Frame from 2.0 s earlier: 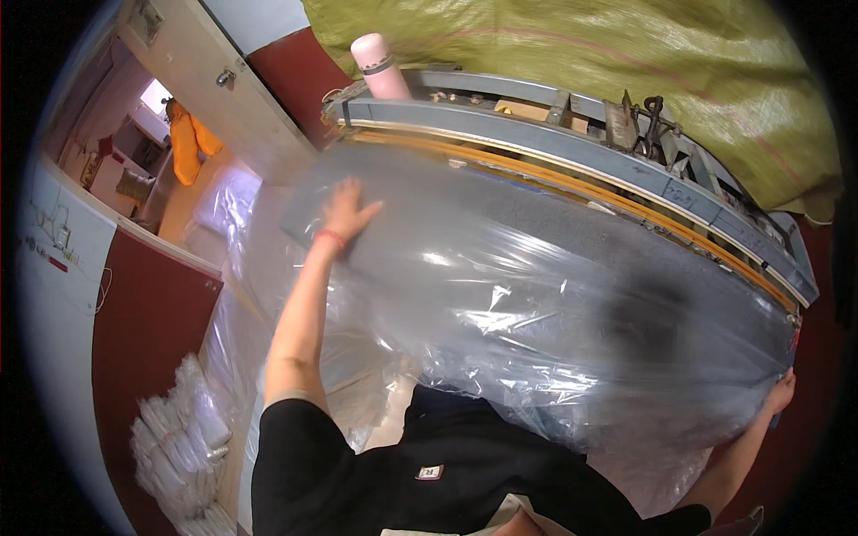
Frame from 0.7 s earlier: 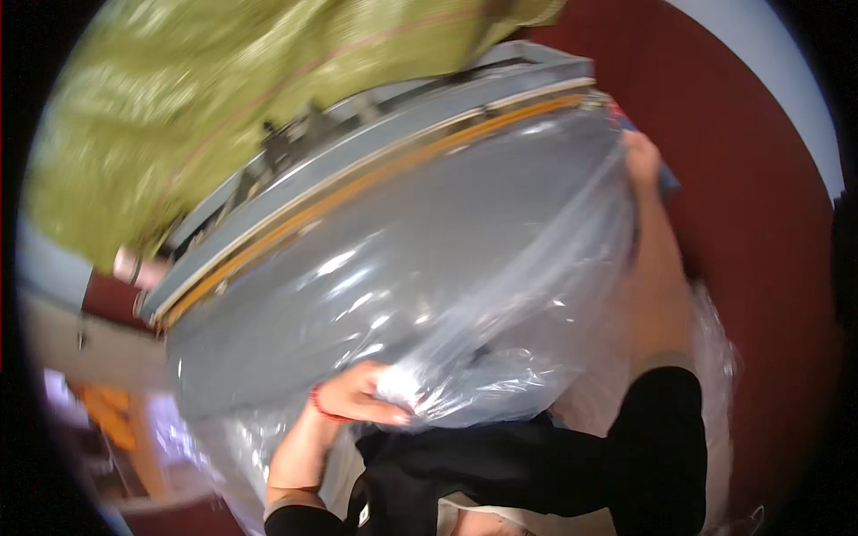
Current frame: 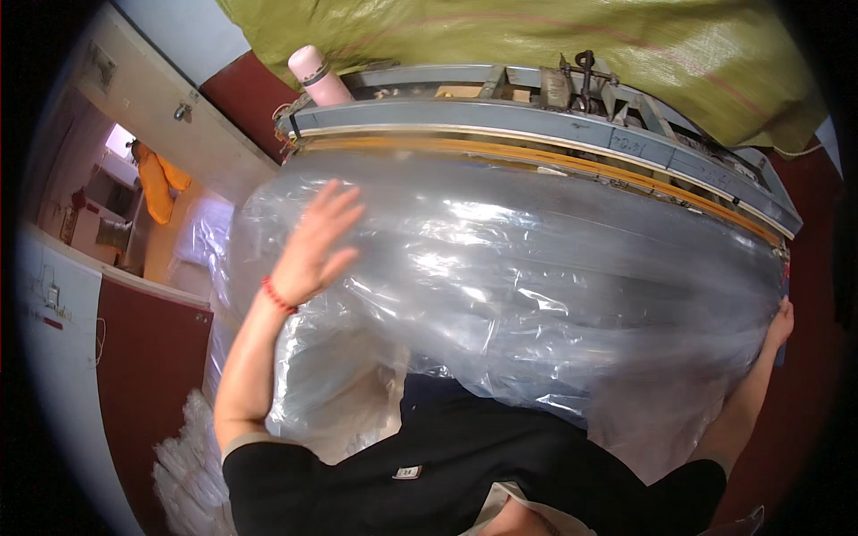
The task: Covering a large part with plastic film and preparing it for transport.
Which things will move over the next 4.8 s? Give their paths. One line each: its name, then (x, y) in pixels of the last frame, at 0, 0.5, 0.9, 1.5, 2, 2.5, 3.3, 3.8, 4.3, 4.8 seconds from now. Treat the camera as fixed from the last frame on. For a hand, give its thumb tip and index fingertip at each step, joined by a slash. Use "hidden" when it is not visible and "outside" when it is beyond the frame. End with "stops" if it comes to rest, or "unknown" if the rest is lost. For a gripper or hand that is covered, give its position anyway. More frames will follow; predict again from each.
large clear plastic film: (503, 288) (495, 293) (503, 297) (511, 298) (549, 277) (564, 268) (484, 287) (519, 295) (514, 295) (508, 287)
left hand: (335, 249)/(344, 213) (353, 225)/(350, 203) (382, 206)/(374, 205) (388, 188)/(384, 187) (332, 148)/(335, 157) (329, 146)/(339, 147) (285, 209)/(278, 205) (326, 275)/(333, 261) (360, 196)/(353, 191) (351, 207)/(340, 192)
right hand: (786, 298)/(784, 301) (786, 297)/(783, 300) (787, 298)/(784, 301) (808, 327)/(804, 323) (767, 232)/(764, 236) (772, 242)/(774, 244) (624, 215)/(626, 218) (756, 301)/(755, 303) stops

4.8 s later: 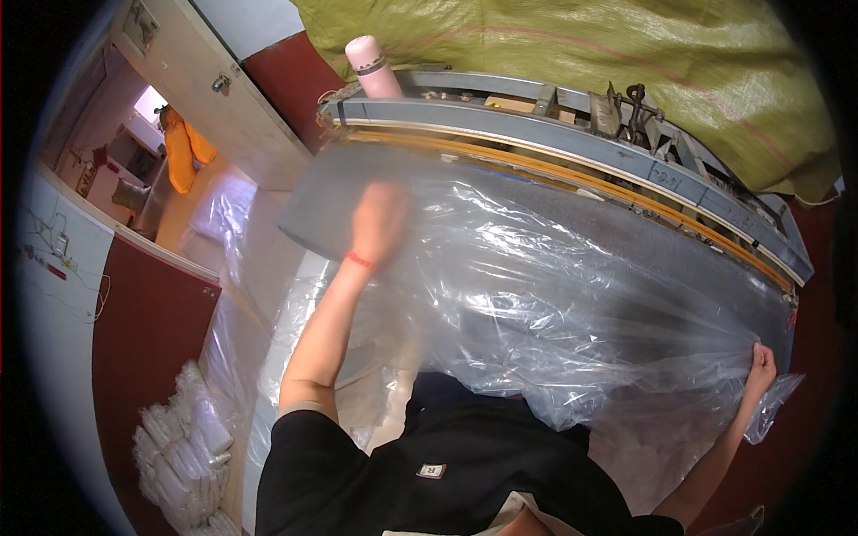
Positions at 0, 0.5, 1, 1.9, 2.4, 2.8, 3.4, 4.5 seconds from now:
large clear plastic film: (536, 301) (545, 310) (560, 299) (558, 290) (543, 302) (505, 319) (553, 320) (478, 286)
left hand: (395, 201)/(386, 186) (433, 214)/(427, 189) (401, 158)/(402, 161) (361, 149)/(367, 150) (415, 213)/(411, 210) (501, 265)/(505, 259) (453, 338)/(466, 332) (342, 169)/(329, 156)
right hand: (759, 347)/(758, 351) (765, 358)/(762, 360) (772, 326)/(768, 327) (764, 265)/(762, 269) (729, 410)/(729, 418) (674, 323)/(679, 311) (672, 177)/(666, 173) (786, 329)/(789, 333)

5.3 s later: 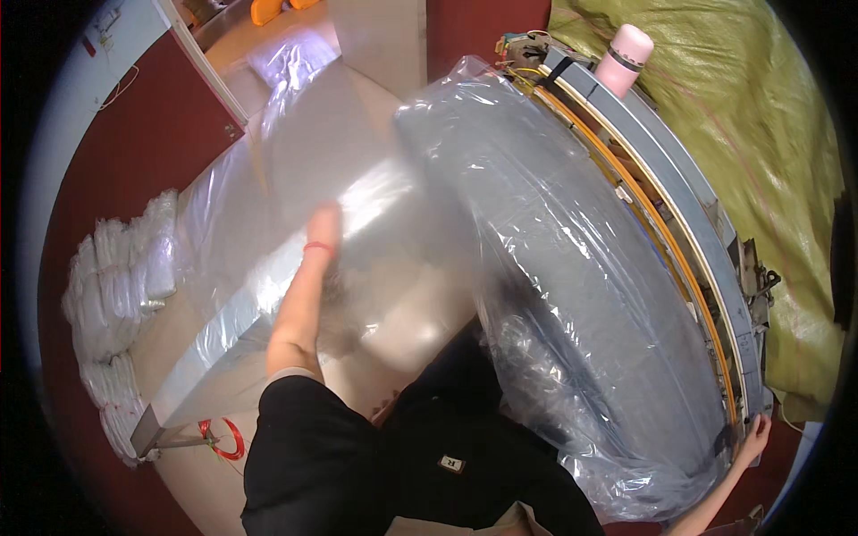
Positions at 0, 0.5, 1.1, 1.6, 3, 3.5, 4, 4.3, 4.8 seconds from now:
large clear plastic film: (496, 268) (469, 284) (496, 317) (590, 292) (638, 445) (638, 442) (649, 437) (648, 435) (610, 379)
left hand: (341, 210)/(340, 209) (331, 178)/(335, 175) (422, 280)/(441, 250) (186, 194)/(166, 170) (704, 418)/(703, 414) (676, 412)/(672, 409) (660, 400)/(657, 394) (651, 397)/(650, 401) (457, 161)/(456, 162)
right hand: (759, 420)/(761, 418) (670, 306)/(676, 285) (730, 338)/(710, 333) (762, 322)/(772, 306) (700, 463)/(705, 457) (708, 444)/(702, 445) (715, 471)/(715, 478) stops

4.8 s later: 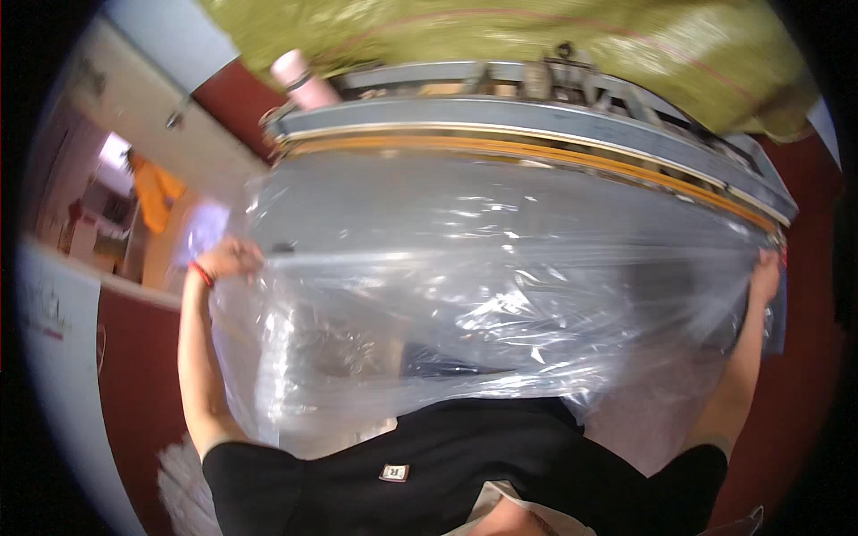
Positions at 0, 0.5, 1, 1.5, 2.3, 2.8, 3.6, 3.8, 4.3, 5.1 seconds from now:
large clear plastic film: (483, 301) (463, 278) (459, 280) (463, 279) (485, 295) (532, 282) (552, 266) (534, 274) (464, 284) (478, 304)
left hand: (254, 268)/(256, 268) (296, 236)/(285, 213) (318, 207)/(315, 198) (361, 223)/(356, 199) (373, 195)/(366, 192) (327, 155)/(331, 164) (322, 153)/(333, 153) (337, 159)/(334, 158) (316, 228)/(307, 219) (326, 229)/(332, 232)
right hand: (758, 246)/(762, 250) (763, 250)/(765, 256) (764, 250)/(767, 256) (763, 250)/(765, 256) (794, 297)/(792, 290) (757, 219)/(757, 224) (766, 222)/(767, 228) (765, 208)/(768, 215) (626, 205)/(629, 209) (754, 278)/(755, 288)

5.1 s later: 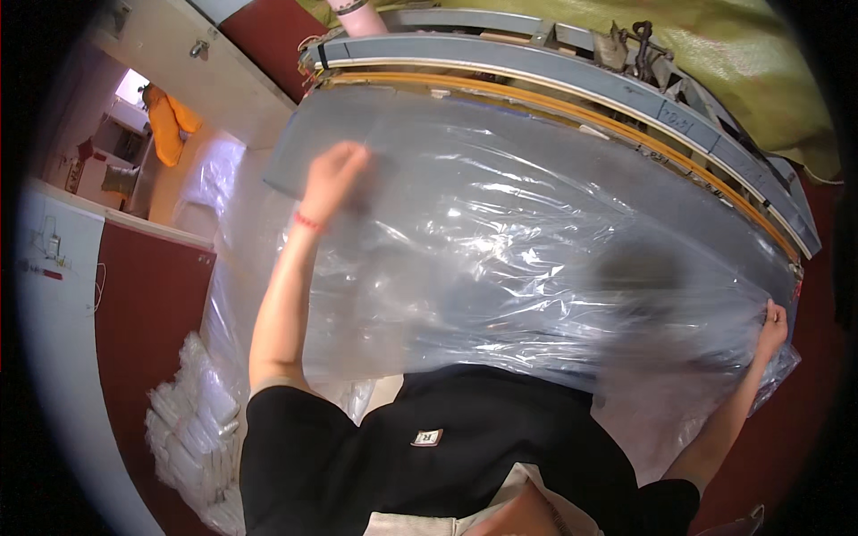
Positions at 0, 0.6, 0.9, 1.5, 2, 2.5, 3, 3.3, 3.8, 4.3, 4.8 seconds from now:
large clear plastic film: (516, 261) (516, 261) (516, 249) (517, 252) (528, 245) (563, 236) (580, 234) (559, 243) (562, 267) (560, 292) (511, 242)
left hand: (364, 156)/(368, 161) (352, 176)/(363, 169) (359, 189)/(353, 183) (396, 177)/(389, 148) (395, 112)/(386, 112) (348, 82)/(349, 89) (341, 85)/(347, 88) (345, 94)/(343, 94) (481, 351)/(488, 340) (417, 298)/(419, 300) (255, 190)/(259, 178)
right hand: (771, 301)/(770, 311) (771, 297)/(771, 308) (770, 298)/(770, 308) (772, 301)/(771, 311) (783, 313)/(780, 315) (771, 225)/(769, 231) (779, 242)/(781, 245) (798, 279)/(803, 281) (761, 365)/(755, 362) (780, 350)/(781, 339) (697, 200)/(702, 167)

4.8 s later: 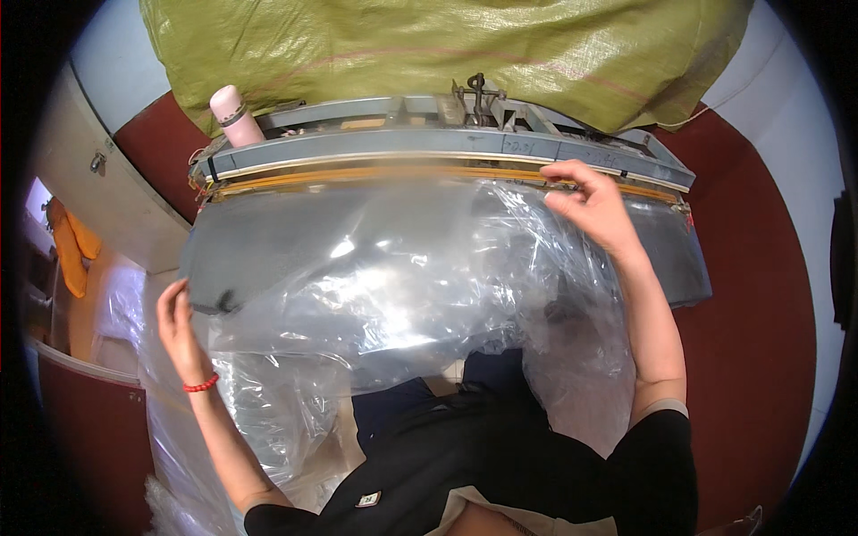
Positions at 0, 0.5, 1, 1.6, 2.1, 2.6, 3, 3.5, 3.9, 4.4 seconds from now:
large clear plastic film: (416, 295) (462, 300) (447, 307) (472, 349) (382, 299) (396, 291) (389, 290) (390, 294) (499, 276) (524, 304)
left hand: (187, 296)/(188, 285) (470, 211)/(460, 202) (431, 213)/(424, 217) (306, 404)/(309, 400) (164, 206)/(152, 198) (230, 229)/(219, 234) (221, 236)/(204, 210) (214, 241)/(200, 218) (277, 203)/(272, 194) (638, 391)/(648, 371)
right hand: (552, 201)/(551, 174) (529, 215)/(535, 215) (452, 221)/(447, 215) (707, 266)/(697, 268) (712, 273)/(714, 282) (697, 249)/(700, 259) (695, 249)/(699, 259) (695, 251)/(698, 260) (681, 236)/(683, 238) (683, 238)/(680, 251)

